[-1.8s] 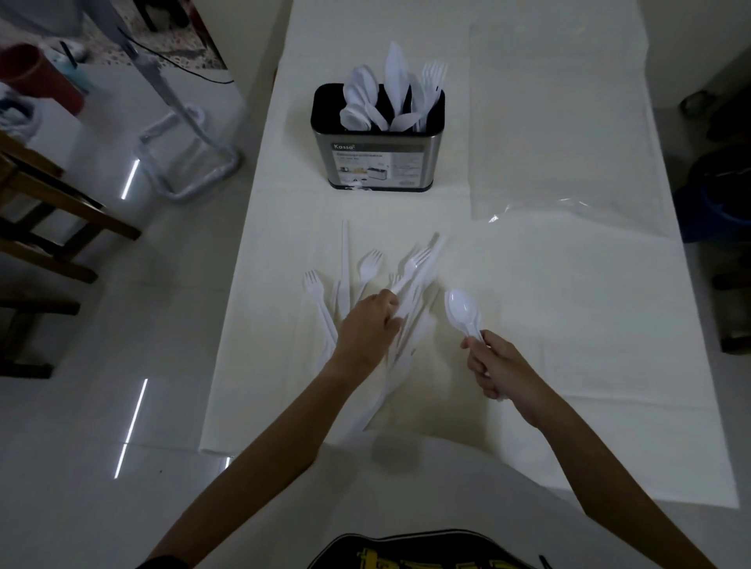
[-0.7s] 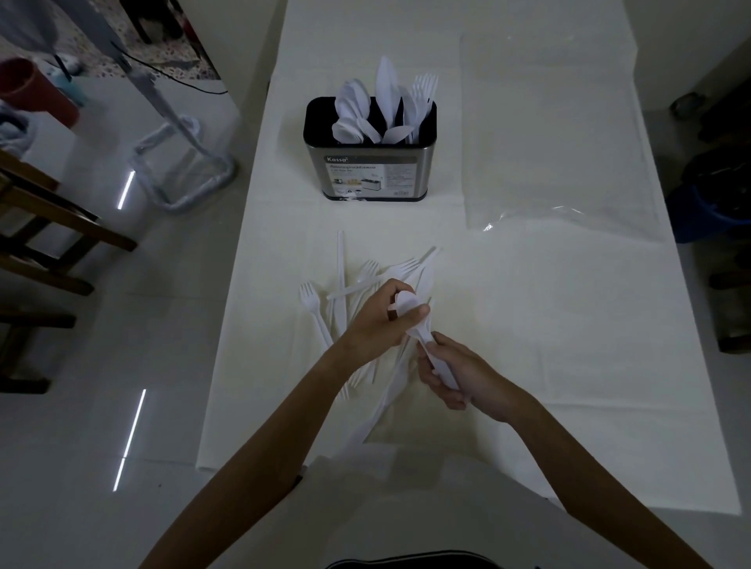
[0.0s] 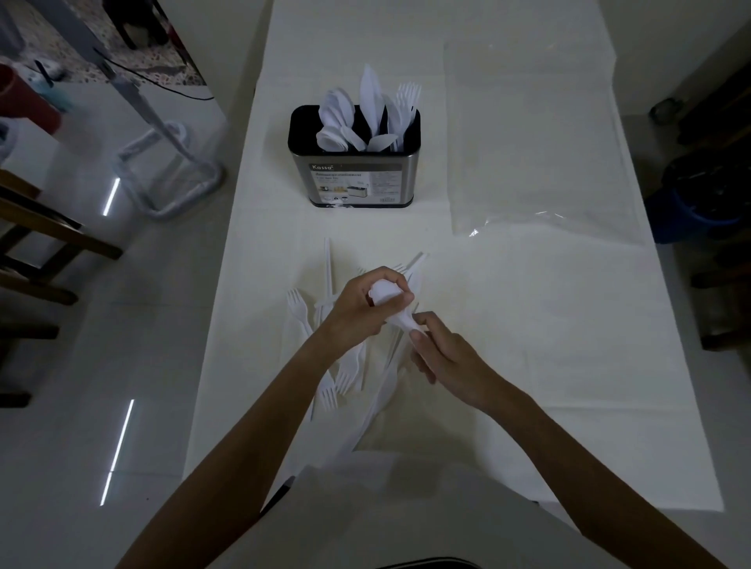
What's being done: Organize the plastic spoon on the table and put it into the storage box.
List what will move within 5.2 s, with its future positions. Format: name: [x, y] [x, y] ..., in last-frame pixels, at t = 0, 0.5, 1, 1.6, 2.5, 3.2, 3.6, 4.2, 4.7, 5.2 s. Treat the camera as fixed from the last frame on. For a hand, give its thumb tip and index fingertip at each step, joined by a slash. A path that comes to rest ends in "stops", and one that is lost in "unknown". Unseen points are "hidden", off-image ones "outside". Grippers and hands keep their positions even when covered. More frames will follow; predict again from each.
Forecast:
bunch of white plastic spoons: [405, 317] [404, 327] [398, 180] [348, 115] [340, 122] [329, 134] [329, 133] [333, 135] [333, 135] hidden
white plastic spoon: hidden hidden hidden hidden [368, 294] [368, 294] [368, 294] [378, 299] [384, 201] [351, 95]
left hand: [410, 296]/[407, 293] [423, 299]/[420, 287] [279, 154]/[281, 147] [291, 136]/[296, 122] [292, 139]/[301, 124] [293, 138]/[302, 125] [294, 140]/[304, 129] [295, 141]/[301, 134] stops
right hand: [410, 334]/[404, 340] [397, 330]/[395, 341] [388, 171]/[393, 171] [330, 107]/[341, 104] [331, 124]/[334, 86] [356, 153]/[334, 108] [357, 170]/[339, 123] [395, 319]/[378, 308] [387, 218]/[384, 211] [369, 99]/[369, 107]

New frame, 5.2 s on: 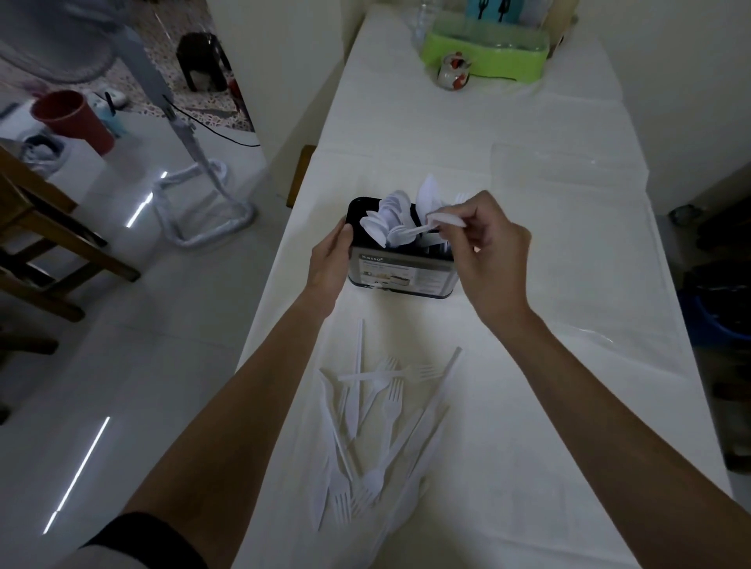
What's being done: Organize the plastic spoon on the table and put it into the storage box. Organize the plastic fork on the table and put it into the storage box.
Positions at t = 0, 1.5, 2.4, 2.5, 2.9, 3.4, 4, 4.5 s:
bunch of white plastic knives: hidden hidden [476, 416] [489, 426] [575, 447] [560, 461] [424, 470] [481, 449]
white plastic knife: hidden hidden hidden hidden hidden hidden [343, 404] [442, 478]
left hand: [349, 228]/[354, 221] [344, 319]/[355, 314] [415, 442]/[412, 423] [426, 430]/[427, 415] [499, 432]/[489, 407] [491, 384]/[487, 382] [336, 397]/[346, 411] [428, 454]/[424, 453]
right hand: [441, 219]/[439, 225] [448, 384]/[426, 362] [512, 422]/[508, 419] [526, 428]/[520, 425] [589, 470]/[584, 467] [559, 488]/[555, 480] [436, 470]/[435, 451] [472, 459]/[461, 470]

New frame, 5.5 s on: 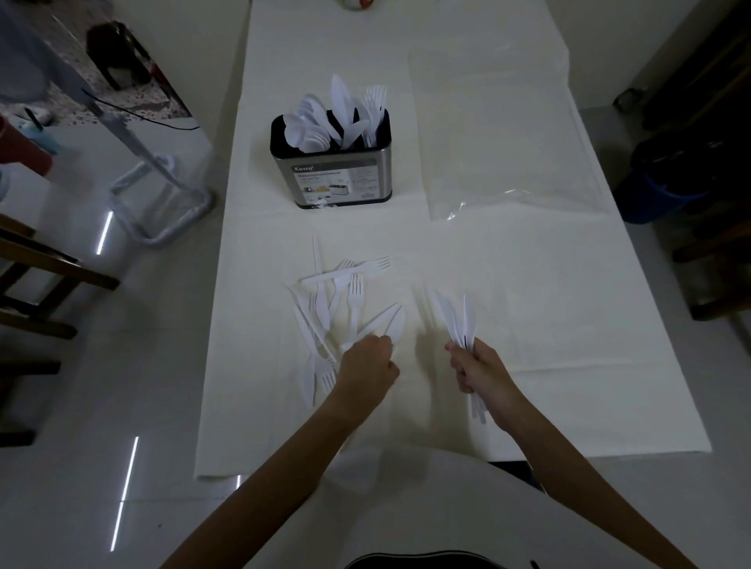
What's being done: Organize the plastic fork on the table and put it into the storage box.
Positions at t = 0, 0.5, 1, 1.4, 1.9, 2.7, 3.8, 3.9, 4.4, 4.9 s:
bunch of white plastic knives: [466, 346] [473, 333] [459, 311] [486, 330] [468, 337] [398, 315] [410, 319] [409, 319] [411, 316] [412, 311]
white plastic knife: [309, 373] [309, 373] [309, 373] [309, 373] [309, 373] hidden hidden hidden [307, 345] [299, 329]
white plastic knife: [387, 334] [419, 308] [446, 310] [476, 342] hidden hidden hidden hidden hidden hidden
left hand: [389, 352]/[385, 355] [418, 291]/[414, 277] [425, 332]/[430, 330] [393, 344]/[375, 331] [398, 325]/[393, 322] [374, 278]/[368, 282] [315, 357]/[301, 359] [319, 362]/[303, 356] [314, 368]/[307, 360] [281, 342]/[288, 331]
right hand: [450, 346]/[450, 353] [455, 331]/[457, 338] [448, 287]/[438, 301] [474, 315]/[469, 339] [455, 329]/[443, 343] [385, 311]/[386, 333] [395, 323]/[400, 333] [394, 324]/[399, 334] [396, 321]/[404, 332] [400, 317]/[409, 330]

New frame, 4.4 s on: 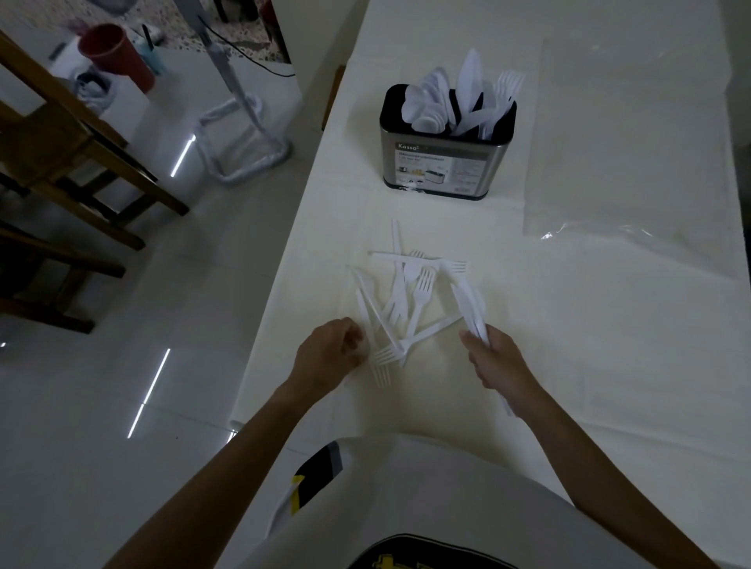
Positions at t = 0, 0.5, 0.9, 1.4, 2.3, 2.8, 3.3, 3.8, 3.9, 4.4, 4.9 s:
bunch of white plastic knives: [479, 331] [481, 326] [497, 301] [467, 319] [505, 334] [519, 308] [489, 311] [497, 317] [494, 315] [491, 300] [489, 289]
white plastic knife: [398, 271] [398, 271] [398, 271] [398, 267] [398, 262] [456, 261] hidden hidden hidden hidden hidden
white plastic knife: [364, 328] [360, 311] [378, 274] hidden hidden hidden hidden hidden hidden hidden hidden
white plastic fork: hidden [372, 307] [395, 278] hidden hidden hidden [384, 260] stops
left hand: [364, 352]/[358, 342] [340, 318]/[348, 309] [362, 275]/[355, 268] [455, 270]/[438, 246] [404, 300]/[405, 294] [467, 236]/[459, 227] [486, 267]/[483, 232] [500, 265]/[496, 251] [491, 257]/[485, 247] [489, 247]/[490, 239] [465, 200]/[496, 215]
right hand: [462, 331]/[466, 345] [466, 328]/[470, 343] [483, 304]/[479, 315] [455, 310]/[443, 323] [487, 328]/[483, 334] [503, 300]/[489, 306] [472, 299]/[474, 320] [467, 300]/[483, 329] [464, 301]/[470, 317] [466, 293]/[481, 317] [475, 281]/[471, 302]

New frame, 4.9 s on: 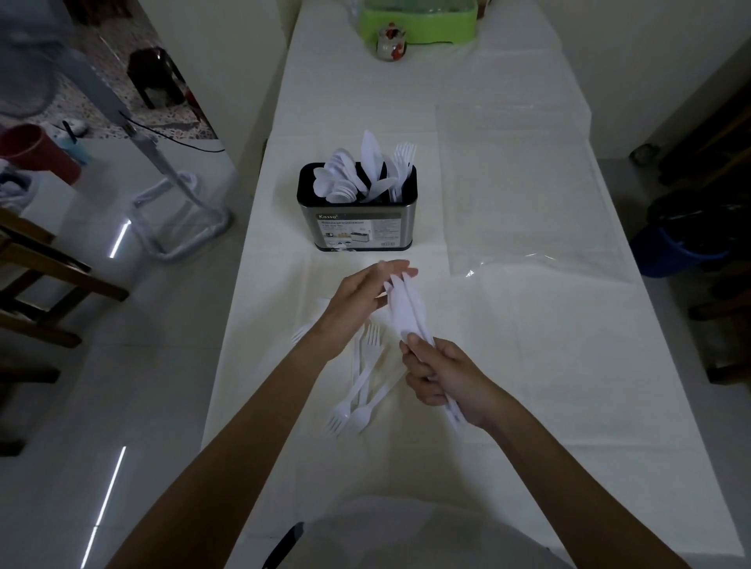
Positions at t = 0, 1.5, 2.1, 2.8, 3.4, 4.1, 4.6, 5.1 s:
bunch of white plastic knives: [419, 340] [441, 354] [435, 319] [391, 143] [377, 170] [383, 181] stops
white plastic fork: [327, 322] [327, 322] [327, 322] [327, 322] [327, 322] [327, 322] [320, 328] [420, 302]
left hand: [382, 262]/[413, 270] [348, 302]/[399, 293] [321, 223]/[346, 221] [301, 189]/[306, 178] [300, 191]/[306, 178] [295, 221]/[306, 213] [310, 339]/[305, 325] [361, 332]/[346, 338]
right hand: [405, 335]/[405, 356] [441, 317]/[439, 336] [420, 286]/[428, 302] [377, 134]/[370, 141] [378, 160]/[376, 111] [383, 198]/[382, 162] [337, 316]/[327, 303] [423, 306]/[425, 318]

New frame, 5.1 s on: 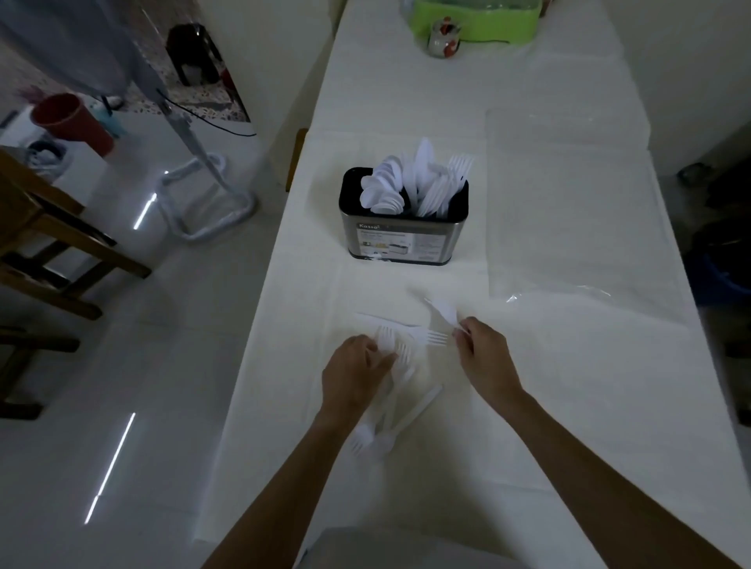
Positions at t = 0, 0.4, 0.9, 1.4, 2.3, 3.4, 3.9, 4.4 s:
white plastic fork: [458, 325] [446, 338] [476, 330] [498, 328] [482, 405] [458, 390] [451, 374] [428, 394]
white plastic fork: [404, 328] [404, 319] [428, 339] [472, 399] hidden hidden hidden hidden
white plastic fork: [383, 358] [380, 351] [383, 328] [470, 393] [467, 380] hidden hidden hidden
white plastic fork: [383, 411] [383, 411] [383, 411] hidden hidden [400, 417] [395, 425] [416, 427]
white plastic fork: [407, 421] [407, 421] [407, 421] [407, 421] [407, 421] [415, 417] [414, 423] [423, 433]
left hand: [391, 350]/[375, 354] [386, 328]/[376, 341] [386, 315]/[389, 322] [472, 366]/[467, 368] [460, 355]/[457, 349] [392, 452]/[379, 418] [389, 444]/[383, 427] [402, 440]/[401, 421]
right hand: [460, 330]/[461, 342] [427, 336]/[440, 330] [465, 335]/[473, 342] [488, 329]/[509, 361] [481, 381]/[467, 398] [454, 399]/[446, 414] [449, 381]/[455, 397] [433, 403]/[429, 421]

